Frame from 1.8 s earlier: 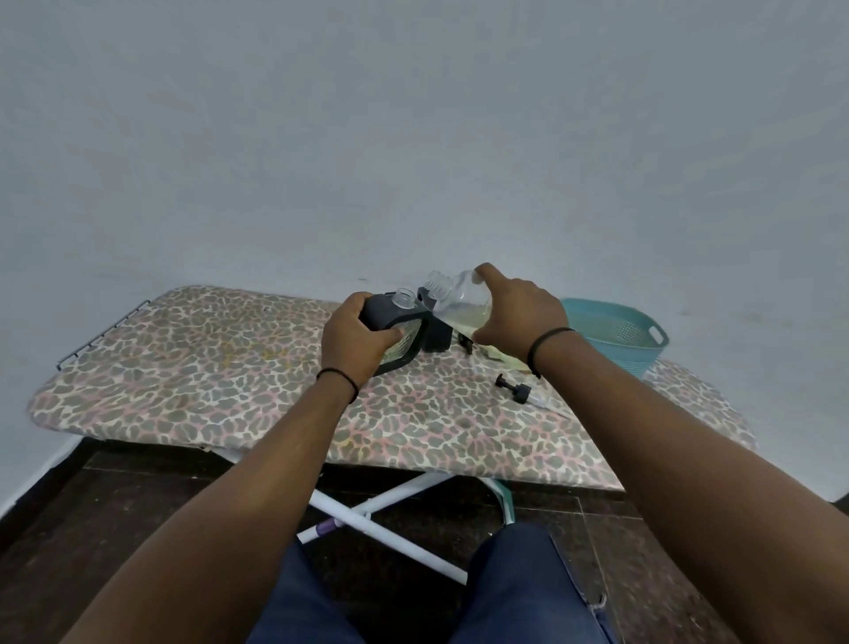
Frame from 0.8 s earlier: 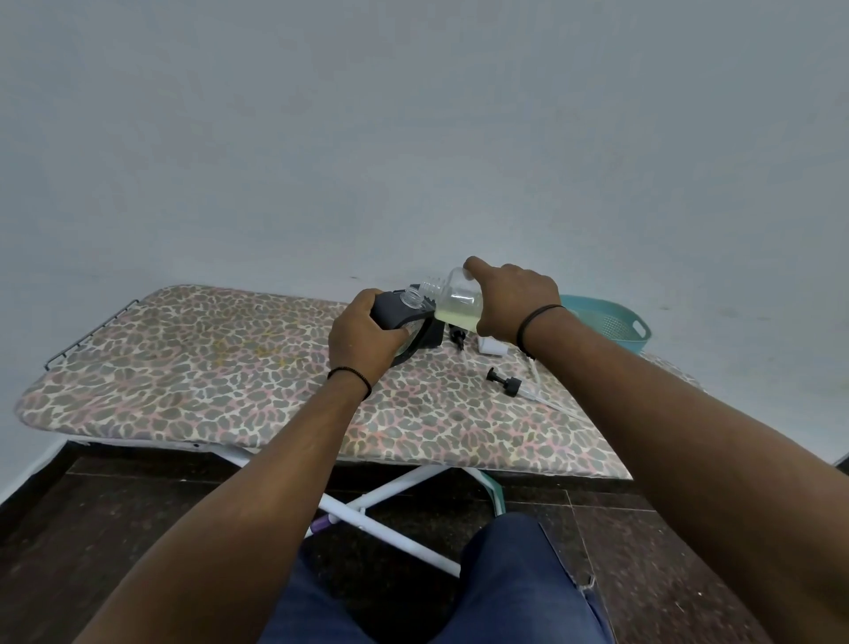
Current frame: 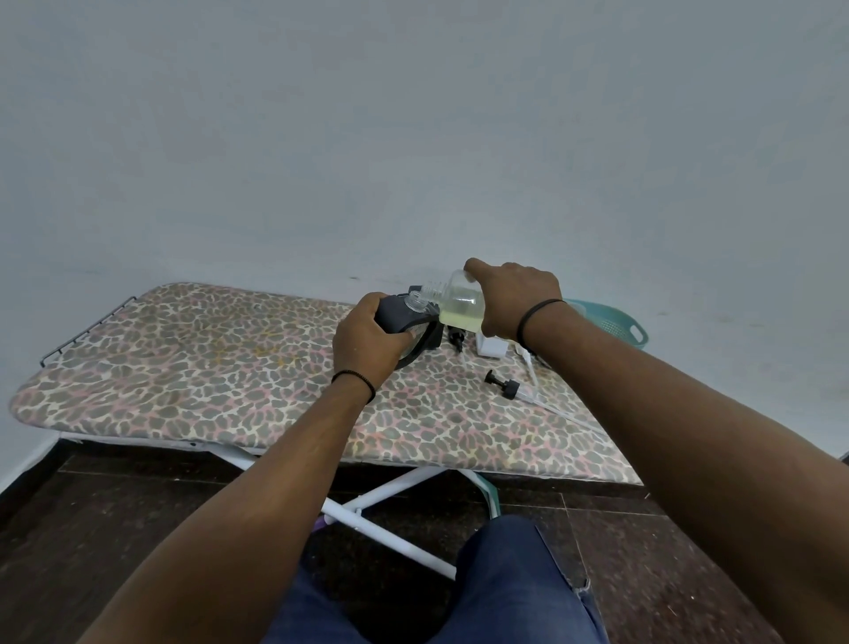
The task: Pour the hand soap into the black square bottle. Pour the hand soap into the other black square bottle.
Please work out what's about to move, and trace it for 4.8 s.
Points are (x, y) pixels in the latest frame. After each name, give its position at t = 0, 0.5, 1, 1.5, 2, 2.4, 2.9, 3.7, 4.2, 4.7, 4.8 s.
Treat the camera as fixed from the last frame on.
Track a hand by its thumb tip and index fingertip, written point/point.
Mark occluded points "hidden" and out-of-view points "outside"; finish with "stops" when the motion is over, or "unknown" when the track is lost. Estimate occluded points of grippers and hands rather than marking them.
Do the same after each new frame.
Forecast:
clear hand soap bottle: (483, 304) (482, 305) (483, 305) (481, 316) (477, 340) (484, 358) stops
black square bottle: (406, 328) (406, 330) (406, 331) (402, 334) (402, 340) (397, 351) (411, 368) stops
left hand: (412, 335)/(397, 311) (411, 337)/(396, 312) (412, 336)/(395, 309) (409, 333)/(391, 309) (406, 339)/(388, 314) (399, 351)/(384, 325) (408, 371)/(401, 341) (412, 383)/(402, 350) stops
right hand: (499, 310)/(473, 273) (499, 308)/(471, 273) (500, 307)/(472, 273) (490, 327)/(473, 281) (454, 340)/(485, 303) (464, 350)/(504, 328) (467, 354)/(507, 333) (474, 369)/(516, 342) (529, 391)/(529, 392) (502, 385)/(506, 374) (506, 383)/(510, 368)

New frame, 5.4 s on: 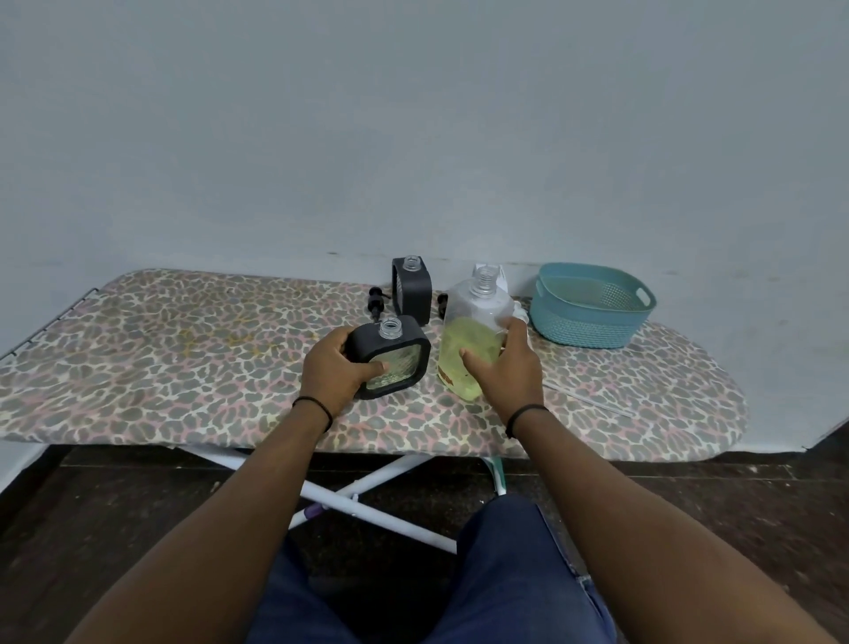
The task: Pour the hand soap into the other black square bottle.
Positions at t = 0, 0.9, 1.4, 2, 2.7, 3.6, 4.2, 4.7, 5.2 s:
black square bottle: (387, 356) (369, 349) (326, 306) (295, 293) (291, 283) (290, 290) stops
black square bottle: (411, 289) (411, 289) (411, 289) (411, 289) (411, 289) (411, 281) (390, 333) (378, 353) (373, 350)
left hand: (386, 369)/(369, 338) (364, 368)/(343, 346) (324, 325)/(302, 308) (299, 301)/(278, 296) (319, 291)/(306, 298) (433, 293)/(410, 294) (386, 343)/(372, 329) (381, 369)/(358, 331) (375, 364)/(350, 331)
right hand: (463, 351)/(498, 324) (414, 353)/(414, 326) (361, 310)/(349, 279) (319, 283)/(311, 265) (369, 320)/(361, 327) (418, 382)/(405, 382) (416, 378)/(407, 380) (462, 333)/(517, 317) (444, 330)/(482, 298)

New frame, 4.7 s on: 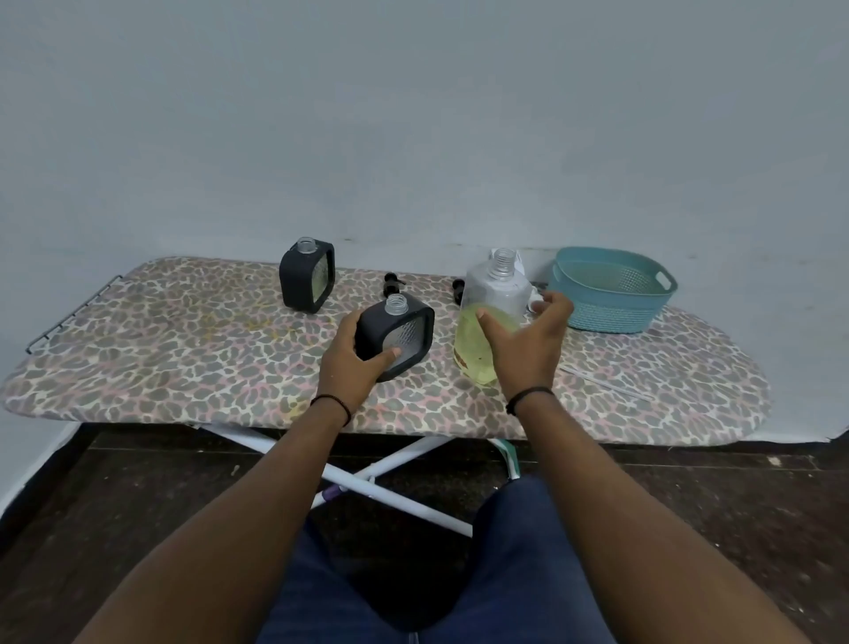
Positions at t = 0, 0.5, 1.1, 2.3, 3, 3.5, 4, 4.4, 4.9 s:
clear hand soap bottle: (490, 320) (480, 323) (446, 341) (451, 321) (453, 308) stops
black square bottle: (395, 336) (391, 333) (356, 311) (360, 320) (361, 319) (367, 324) (367, 331) stops
left hand: (398, 351)/(376, 314) (393, 346)/(367, 314) (358, 330)/(337, 293) (357, 343)/(334, 305) (358, 342)/(334, 304) (363, 347)/(339, 310) (367, 353)/(343, 322) stops
right hand: (479, 315)/(535, 299) (461, 312)/(499, 280) (418, 340)/(407, 277) (429, 327)/(394, 276) (435, 316)/(392, 268) (442, 315)/(392, 270) (444, 322)/(393, 275) stops

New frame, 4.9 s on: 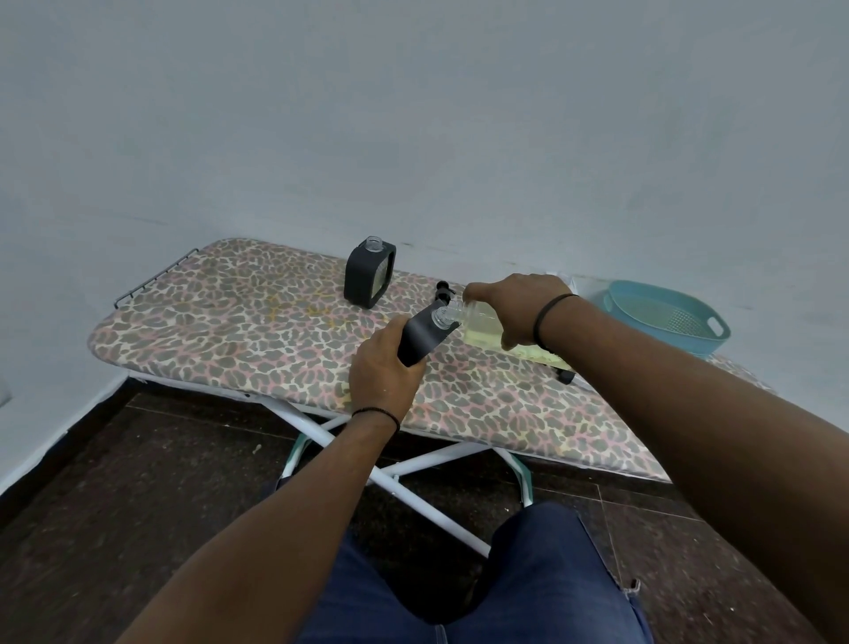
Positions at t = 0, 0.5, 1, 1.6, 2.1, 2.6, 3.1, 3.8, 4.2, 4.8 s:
right hand: (505, 336)/(462, 285) (507, 336)/(463, 286) (508, 337)/(464, 286) (510, 335)/(466, 287) (509, 334)/(469, 285) (510, 333)/(469, 284) (513, 332)/(470, 284) (515, 333)/(474, 287) (519, 332)/(475, 287) (523, 334)/(478, 291)

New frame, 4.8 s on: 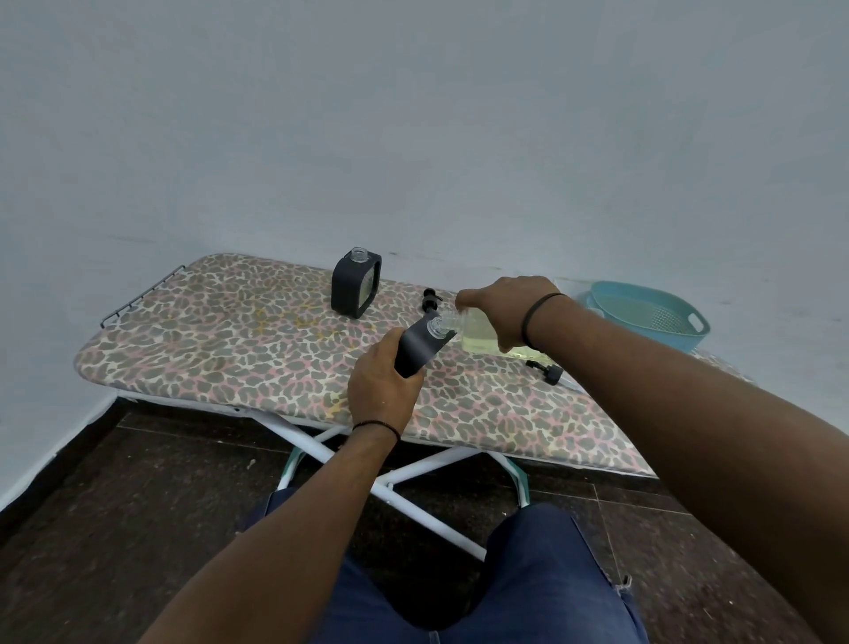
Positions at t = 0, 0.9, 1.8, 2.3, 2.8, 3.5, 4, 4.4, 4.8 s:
clear hand soap bottle: (511, 325) (506, 325) (506, 324) (507, 323) (506, 324) (482, 344) (483, 345) (493, 346) (498, 337)
black square bottle: (422, 345) (419, 348) (418, 349) (419, 348) (418, 349) (401, 346) (398, 345) (398, 346) (409, 345)
left hand: (424, 365)/(400, 331) (422, 368)/(397, 334) (423, 367)/(398, 334) (423, 368)/(398, 335) (423, 368)/(397, 335) (412, 362)/(379, 329) (398, 361)/(378, 324) (398, 349)/(375, 320) (411, 349)/(389, 321)
right hand: (505, 338)/(461, 297) (502, 337)/(453, 296) (501, 335)/(452, 296) (503, 331)/(451, 296) (502, 332)/(452, 295) (467, 348)/(441, 297) (465, 343)/(484, 282) (476, 349)/(507, 307) (479, 351)/(497, 296)

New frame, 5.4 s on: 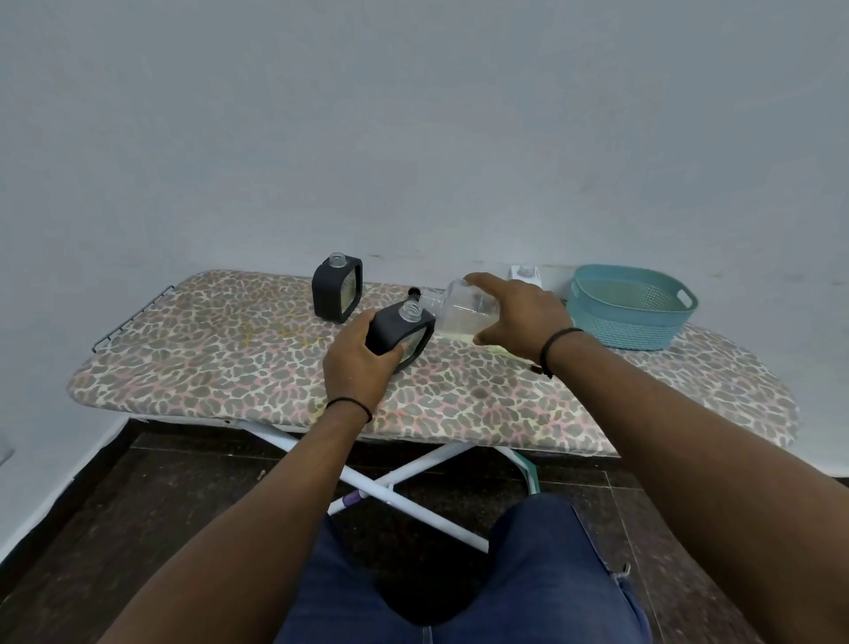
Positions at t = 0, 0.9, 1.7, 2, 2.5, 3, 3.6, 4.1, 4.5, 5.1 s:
clear hand soap bottle: (486, 319) (503, 311) (509, 310) (509, 312) (508, 313) (491, 323) (486, 334) (488, 333) (477, 330) (485, 323)
left hand: (402, 344)/(384, 318) (411, 346)/(395, 320) (415, 352)/(397, 319) (417, 354)/(399, 320) (416, 354)/(399, 323) (408, 346)/(383, 318) (385, 345)/(362, 320) (389, 354)/(366, 325) (399, 351)/(375, 324) (409, 350)/(389, 322)
right hand: (476, 338)/(467, 278) (484, 326)/(469, 269) (495, 322)/(470, 271) (496, 322)/(469, 273) (496, 321)/(469, 273) (478, 340)/(474, 284) (468, 334)/(511, 303) (469, 336)/(511, 298) (464, 346)/(467, 286) (484, 334)/(461, 285)

